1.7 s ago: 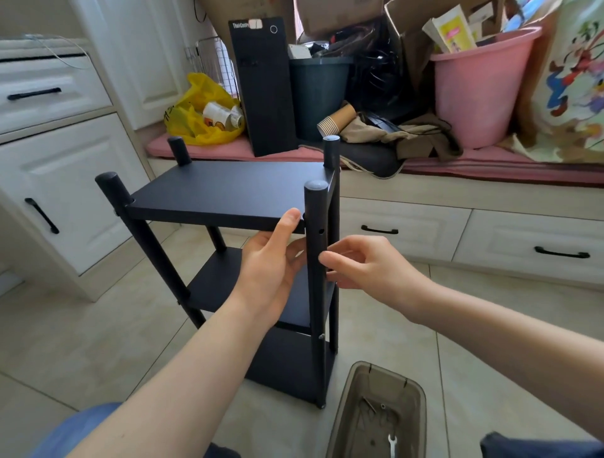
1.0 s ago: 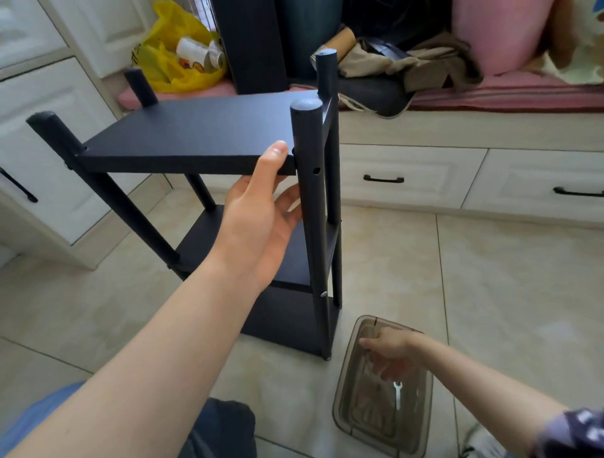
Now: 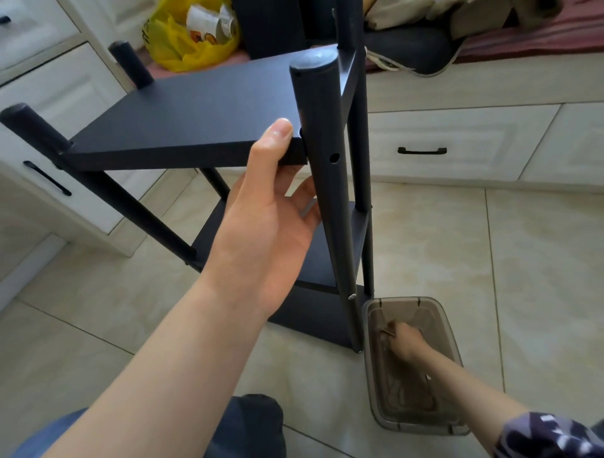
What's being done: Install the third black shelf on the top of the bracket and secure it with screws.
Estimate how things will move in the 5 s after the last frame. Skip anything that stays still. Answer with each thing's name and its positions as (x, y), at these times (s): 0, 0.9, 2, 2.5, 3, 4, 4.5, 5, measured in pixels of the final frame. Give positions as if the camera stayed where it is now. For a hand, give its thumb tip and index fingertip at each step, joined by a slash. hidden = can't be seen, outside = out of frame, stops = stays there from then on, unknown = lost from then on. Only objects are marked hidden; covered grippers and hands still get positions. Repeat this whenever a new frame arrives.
black three-tier shelf rack: (260, 222) (256, 224) (226, 230) (226, 223) (224, 224) (227, 227) (220, 233) (222, 232)
silver screw: hidden hidden (340, 200) (351, 173) (336, 163) (334, 160) (328, 156) hidden
left hand: (296, 129)/(324, 148) (295, 130)/(323, 152) (286, 132)/(323, 148) (294, 133)/(323, 152) (291, 137)/(325, 151) (293, 140)/(327, 148) (288, 133)/(283, 200) (341, 150)/(315, 102)
right hand: (387, 333)/(390, 338) (388, 333)/(380, 328) (348, 234)/(352, 216) (358, 205)/(366, 193) (336, 185)/(344, 175) (337, 159)/(342, 162) (328, 158)/(298, 95) (337, 149)/(308, 111)

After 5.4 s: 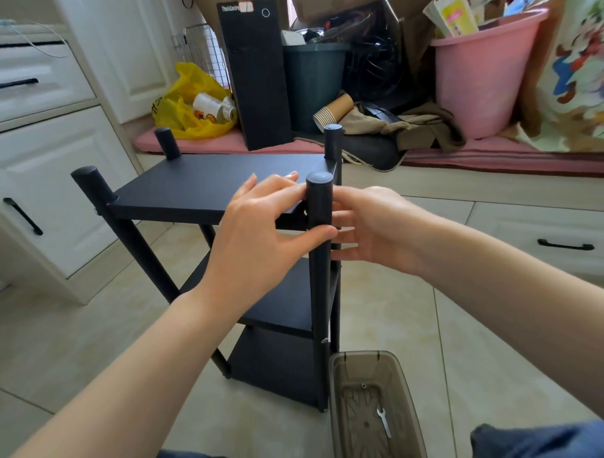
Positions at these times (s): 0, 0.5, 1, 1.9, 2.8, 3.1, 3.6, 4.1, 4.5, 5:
black three-tier shelf rack: (250, 271) (252, 269) (264, 271) (283, 269) (254, 281) (241, 282) (201, 263) (156, 251) (136, 271) (207, 292)
small metal nut: (363, 386) (363, 386) (363, 386) hidden (350, 324) hidden hidden hidden hidden hidden
left hand: (333, 226)/(317, 187) (329, 221)/(316, 186) (325, 218)/(310, 189) (320, 216)/(304, 204) (329, 210)/(310, 195) (331, 215)/(310, 189) (248, 167)/(233, 152) (111, 125)/(120, 137) (48, 153)/(42, 155) (101, 269)/(104, 271)
right hand: (318, 188)/(304, 210) (323, 194)/(312, 211) (359, 322)/(360, 333) (371, 395)/(364, 384) (356, 324)/(348, 328) (333, 276)/(321, 282) (285, 234)/(275, 242) (210, 194)/(206, 202) (168, 195)/(163, 203) (206, 240)/(203, 248)

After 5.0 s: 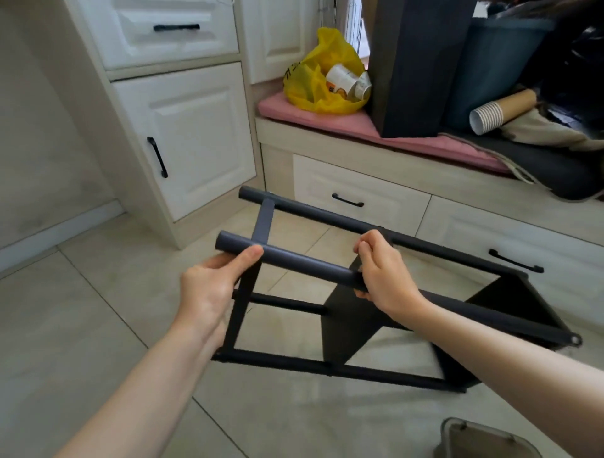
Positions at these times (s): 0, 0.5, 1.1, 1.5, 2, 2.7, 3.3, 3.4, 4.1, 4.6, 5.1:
black three-tier shelf rack: (359, 307) (385, 339) (391, 350) (382, 345) (368, 337) (362, 339) (365, 340) (366, 339) (374, 341) (377, 342) (389, 339)
silver screw: hidden (291, 355) (302, 372) (301, 376) (299, 384) (304, 398) (302, 396) (302, 397) stops
left hand: (263, 249)/(255, 248) (291, 361)/(283, 341) (305, 369)/(292, 362) (306, 375)/(279, 372) (308, 390)/(277, 381) (311, 398)/(283, 390) (311, 391)/(291, 351) (313, 391)/(300, 350) (315, 394)/(299, 341) (315, 390)/(304, 348) (317, 388)/(306, 352)
right hand: (360, 240)/(353, 248) (375, 310)/(372, 320) (368, 314)/(366, 321) (302, 278)/(298, 284) (280, 284)/(273, 290) (279, 294)/(273, 296) (279, 296)/(273, 296) (277, 294)/(273, 295) (280, 294)/(273, 293) (293, 285)/(288, 291) (320, 370)/(314, 366)

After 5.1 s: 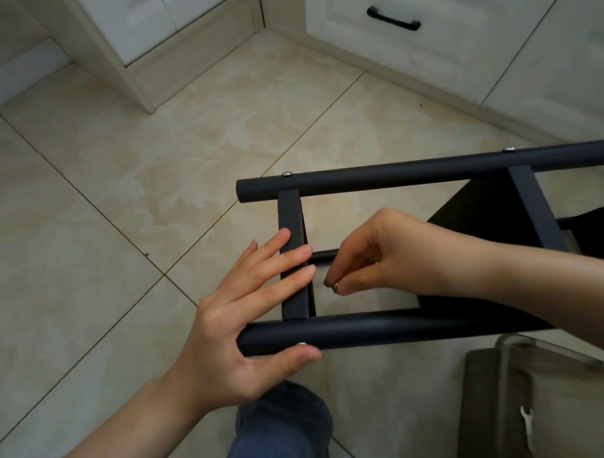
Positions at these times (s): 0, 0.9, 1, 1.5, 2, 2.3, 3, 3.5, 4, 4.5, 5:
black three-tier shelf rack: (481, 250) (463, 249) (462, 248) (460, 247) (455, 248) (452, 247) (453, 247) (457, 248) stops
small metal nut: (336, 287) (311, 319) (310, 319) hidden hidden hidden hidden hidden hidden hidden hidden
right hand: (331, 290)/(320, 283) (306, 307)/(299, 307) (304, 308)/(299, 310) (298, 312)/(298, 328) (297, 315)/(301, 327) (300, 314)/(303, 324) (289, 316)/(295, 328) (295, 311)/(293, 324) (296, 311)/(299, 323) (299, 311)/(301, 321) (292, 320)/(295, 329)

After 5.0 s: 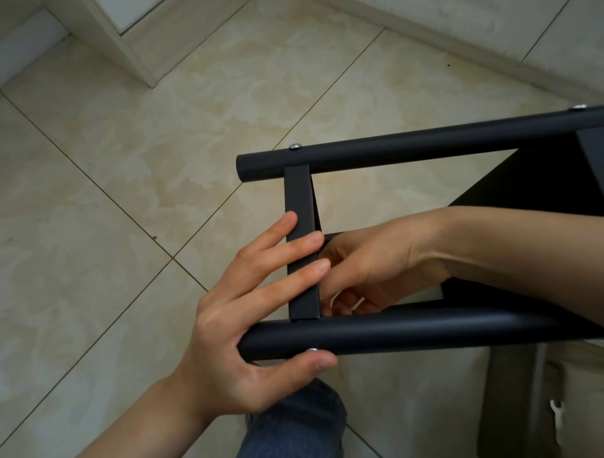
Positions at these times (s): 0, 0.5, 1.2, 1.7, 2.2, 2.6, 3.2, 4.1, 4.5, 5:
black three-tier shelf rack: (514, 231) (517, 231) (517, 231) (520, 230) (524, 233) (531, 234) outside (568, 287) (561, 282) (569, 278)
silver screw: (312, 349) (313, 346) (312, 346) hidden hidden hidden (318, 336) (321, 331) (321, 330) (319, 335)
left hand: (337, 322)/(316, 255) (338, 320)/(317, 254) (335, 319)/(315, 246) (334, 317)/(315, 256) (336, 318)/(319, 256) (339, 319)/(321, 255) (332, 342)/(336, 249) (330, 330)/(321, 239) (327, 329)/(319, 245) (329, 338)/(319, 241)
right hand: (303, 313)/(307, 323) (303, 303)/(316, 319) (310, 295)/(313, 304) (307, 304)/(309, 303) (317, 301)/(308, 315) (318, 281)/(312, 290) (380, 276)/(367, 280) (320, 430)/(312, 410) (315, 424)/(317, 413) (350, 377)/(334, 342)

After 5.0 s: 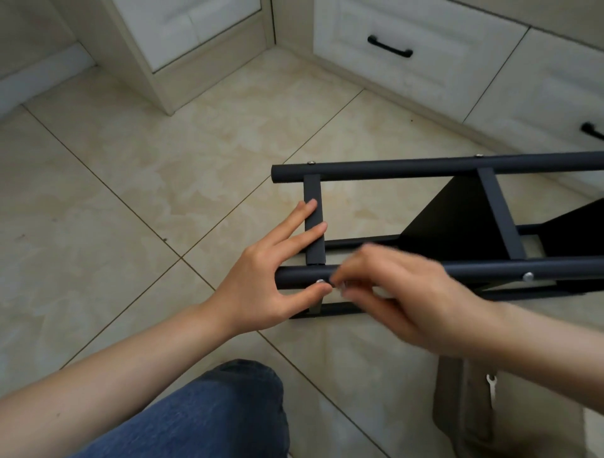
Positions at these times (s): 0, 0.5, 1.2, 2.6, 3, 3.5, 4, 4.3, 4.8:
black three-tier shelf rack: (458, 236) (460, 232) (457, 237) (445, 222) (452, 218) stops
small metal nut: hidden hidden hidden (326, 180) (335, 255) (329, 272) hidden hidden hidden
left hand: (328, 280)/(322, 223) (334, 283)/(321, 229) (331, 285)/(297, 266) (333, 274)/(326, 223) (336, 268)/(325, 226) (340, 265)/(324, 226) stops
right hand: (344, 281)/(334, 271) (307, 135)/(313, 156) (304, 132)/(313, 155) (316, 180)/(326, 179) (335, 254)/(323, 253) (323, 263)/(319, 269) (328, 266)/(326, 268) (329, 267)/(326, 276) (319, 267)/(328, 277)

